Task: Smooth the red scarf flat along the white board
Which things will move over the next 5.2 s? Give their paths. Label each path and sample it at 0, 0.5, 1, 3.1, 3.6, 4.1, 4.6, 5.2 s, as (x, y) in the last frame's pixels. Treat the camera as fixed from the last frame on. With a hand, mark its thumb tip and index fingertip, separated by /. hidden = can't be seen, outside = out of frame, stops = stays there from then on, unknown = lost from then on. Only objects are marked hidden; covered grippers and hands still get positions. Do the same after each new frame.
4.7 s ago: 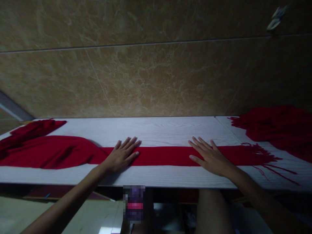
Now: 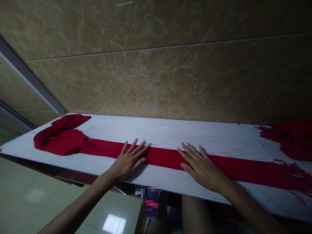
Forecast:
left hand: (144, 160)/(148, 146) (117, 148)/(121, 141) (77, 143)/(77, 146) unknown
right hand: (181, 166)/(176, 151) (180, 168)/(174, 153) (180, 169)/(175, 154) (189, 170)/(182, 154) (188, 170)/(182, 154) (175, 151)/(173, 141) (171, 153)/(168, 144) (172, 153)/(170, 145)

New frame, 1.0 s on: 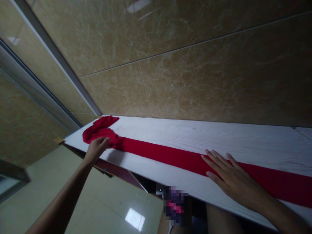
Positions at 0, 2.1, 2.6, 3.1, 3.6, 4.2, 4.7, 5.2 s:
right hand: (207, 175)/(200, 158) (218, 178)/(209, 159) (218, 178)/(209, 159) (201, 155)/(197, 143) (196, 156)/(191, 146) (197, 156)/(193, 147) (198, 156)/(195, 146) (179, 170)/(176, 155)

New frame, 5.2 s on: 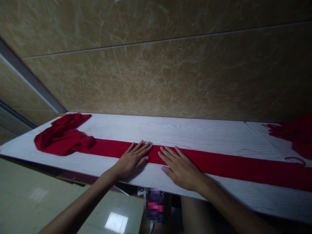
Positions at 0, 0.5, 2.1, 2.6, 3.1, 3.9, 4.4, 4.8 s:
long red fringed scarf: (139, 152) (136, 151) (127, 151) (126, 150) (124, 151) (124, 152) (123, 152) (125, 152)
left hand: (148, 158)/(152, 146) (155, 158)/(158, 145) (72, 131)/(69, 138) (66, 131)/(69, 134) (58, 141)/(58, 144) (63, 147)/(56, 150) (79, 143)/(82, 138) (96, 148)/(101, 139)
right hand: (160, 168)/(157, 153) (159, 160)/(157, 148) (178, 167)/(171, 152) stops

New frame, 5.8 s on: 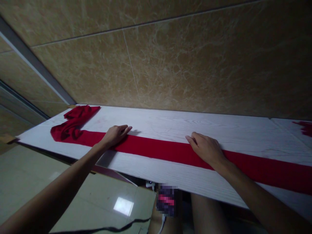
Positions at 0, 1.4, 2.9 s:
left hand: (131, 128)/(125, 136) (159, 134)/(153, 137) (186, 159)/(190, 143)
right hand: (188, 138)/(192, 144) (185, 137)/(187, 142) (262, 169)/(250, 153)

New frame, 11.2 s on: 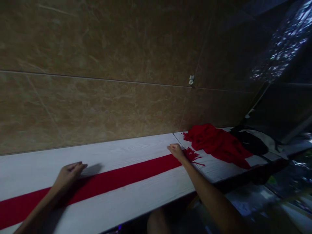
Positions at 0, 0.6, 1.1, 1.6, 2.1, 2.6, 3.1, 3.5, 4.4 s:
long red fringed scarf: (76, 190) (51, 202) (61, 197) (55, 199) (54, 200) (51, 202) (47, 203) (47, 203) (50, 201)
left hand: (86, 159)/(79, 174) (108, 182)/(109, 167) (135, 174)/(135, 162) (110, 171)/(112, 161) (101, 177)/(101, 165) stops
right hand: (165, 144)/(171, 152) (154, 168)/(152, 157) (140, 169)/(137, 161) (149, 157)/(153, 164) (148, 159)/(157, 168) (149, 160)/(157, 167) (148, 159)/(157, 167) (149, 159)/(157, 167) (148, 158)/(151, 164)

